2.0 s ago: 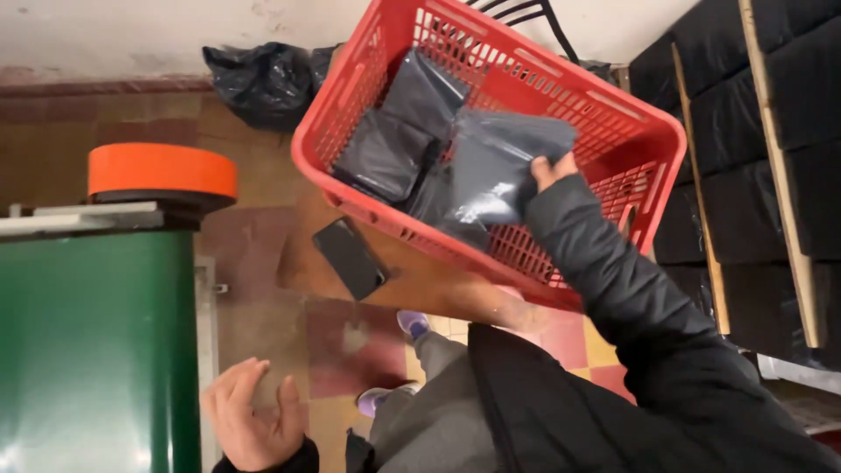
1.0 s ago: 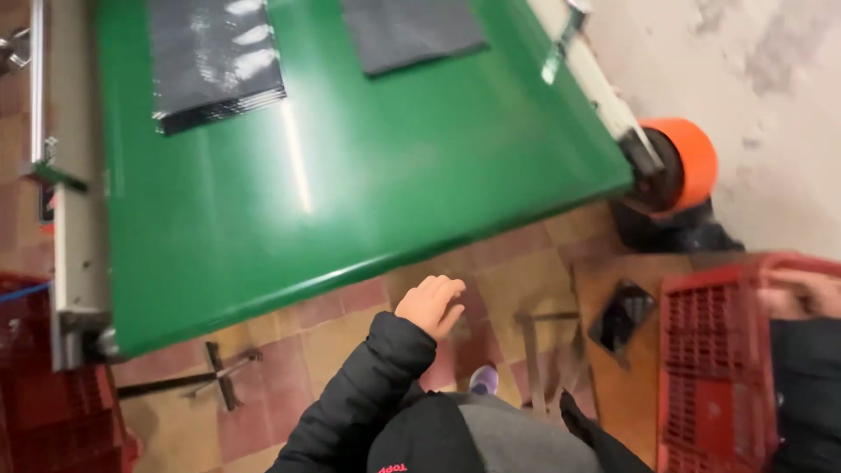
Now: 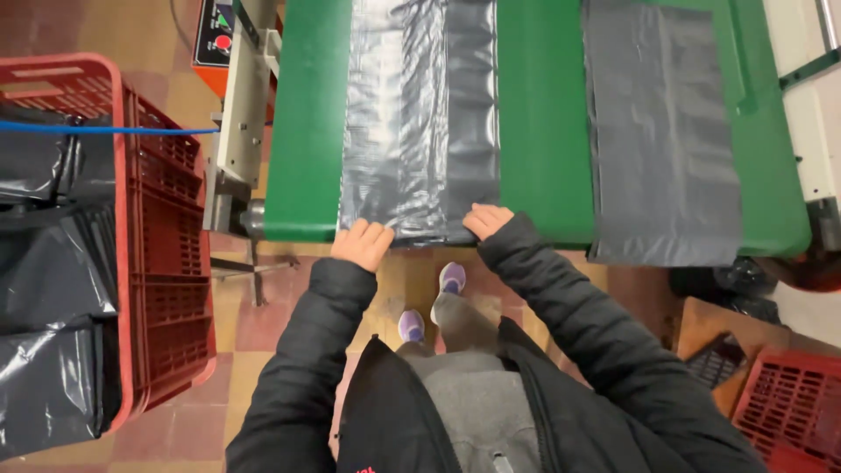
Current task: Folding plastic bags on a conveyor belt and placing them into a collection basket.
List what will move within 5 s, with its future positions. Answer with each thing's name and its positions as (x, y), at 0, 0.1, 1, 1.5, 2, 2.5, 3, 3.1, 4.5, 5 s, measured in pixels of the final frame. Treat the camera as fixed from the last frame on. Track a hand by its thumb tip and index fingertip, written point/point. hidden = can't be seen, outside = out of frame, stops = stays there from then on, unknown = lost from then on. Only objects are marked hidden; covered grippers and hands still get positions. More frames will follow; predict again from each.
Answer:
glossy dark gray plastic bag: (420, 121) (422, 131) (448, 109) (447, 98) (440, 145) (475, 164) (476, 175) (482, 166) (483, 157) (483, 157)
matte dark gray plastic bag: (661, 131) (661, 131) (661, 131) (661, 131) (661, 131) (661, 131) (661, 131) (661, 131) (603, 150) (612, 144)
left hand: (382, 246)/(390, 234) (380, 259)/(386, 250) (376, 77)/(364, 76) (407, 80)/(429, 95) (384, 160)/(363, 126) (442, 190)/(442, 194) (460, 143)/(438, 146) (465, 138)/(438, 138) (566, 78)/(557, 68) (622, 92)/(606, 94)
right hand: (481, 238)/(467, 220) (488, 260)/(475, 243) (491, 68)/(495, 50) (487, 67)/(486, 55) (492, 185)/(481, 174) (441, 236)/(429, 217) (493, 208)/(497, 203) (509, 236)/(507, 238) (683, 84)/(698, 60) (670, 68)/(674, 67)

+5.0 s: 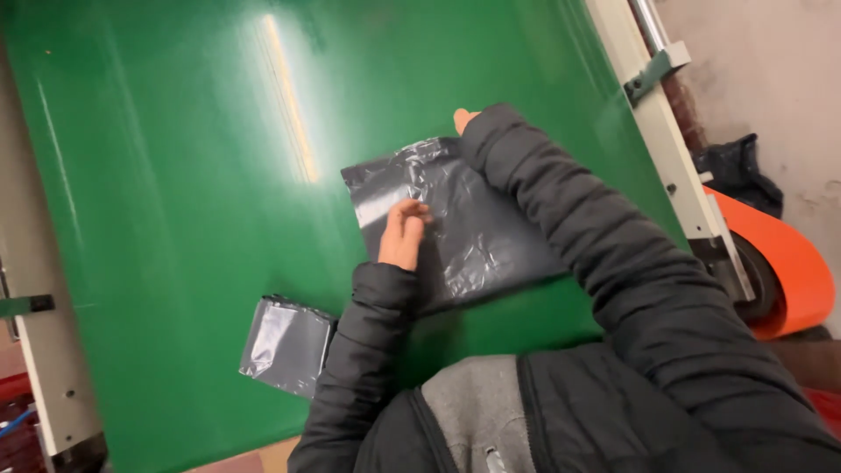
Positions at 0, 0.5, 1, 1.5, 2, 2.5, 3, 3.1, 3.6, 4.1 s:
glossy dark gray plastic bag: (288, 346) (288, 346) (288, 346) (288, 346) (288, 346) (308, 295) hidden hidden hidden hidden
matte dark gray plastic bag: (453, 226) (457, 257) (486, 258) (513, 255) (434, 294) (358, 313) (340, 406) (369, 440) outside outside
left hand: (404, 214)/(405, 201) (380, 264)/(364, 249) (465, 333)/(456, 327) (480, 256)/(463, 250) (366, 332)/(358, 319) (315, 313)/(285, 294) (329, 396)/(329, 378) (361, 405)/(352, 393) outside/(574, 465) (571, 464)/(582, 461)
right hand: (469, 137)/(475, 132) (521, 282)/(514, 282) (468, 313)/(461, 301) (537, 273)/(532, 263) (451, 284)/(447, 258) (361, 330)/(384, 298) (352, 429)/(347, 379) (393, 461)/(390, 424) outside outside

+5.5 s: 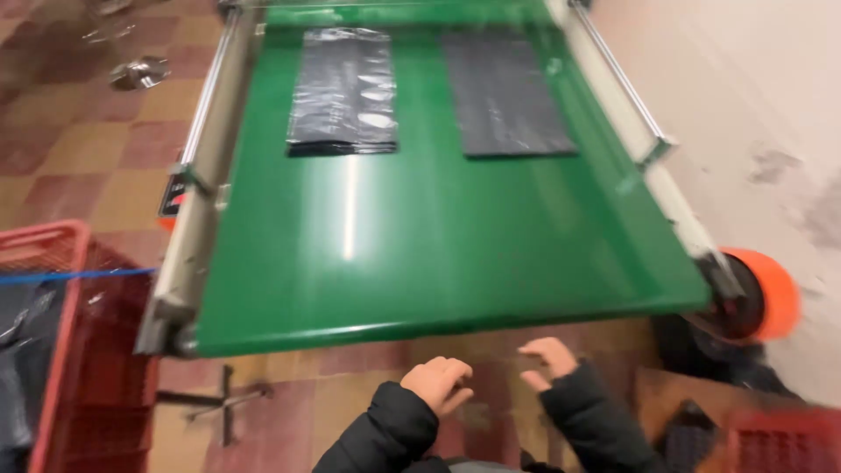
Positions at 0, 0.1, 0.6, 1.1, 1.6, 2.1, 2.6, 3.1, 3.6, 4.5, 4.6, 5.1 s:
glossy dark gray plastic bag: (343, 92) (343, 92) (343, 92) (324, 198) (364, 183) (376, 196) (374, 200) (357, 226) (360, 230) (382, 251) (381, 255) (402, 227)
left hand: (470, 395)/(468, 379) (429, 392)/(426, 374) (345, 346)/(327, 285) (313, 327)/(315, 311) (309, 227)/(309, 226) (318, 189)/(310, 189) (360, 197)/(371, 205) (301, 226)/(318, 232) (376, 251)/(370, 220) (361, 262)/(360, 274) (364, 259)/(356, 262) (429, 274)/(420, 242)
right hand: (527, 375)/(526, 352) (465, 370)/(463, 341) (385, 346)/(386, 291) (391, 314)/(382, 296) (426, 236)/(424, 228) (406, 177)/(409, 164) (398, 175)/(404, 165) (410, 257)/(402, 252) (361, 271)/(371, 233) (387, 307)/(382, 297) (407, 287)/(410, 282) (494, 333)/(502, 294)

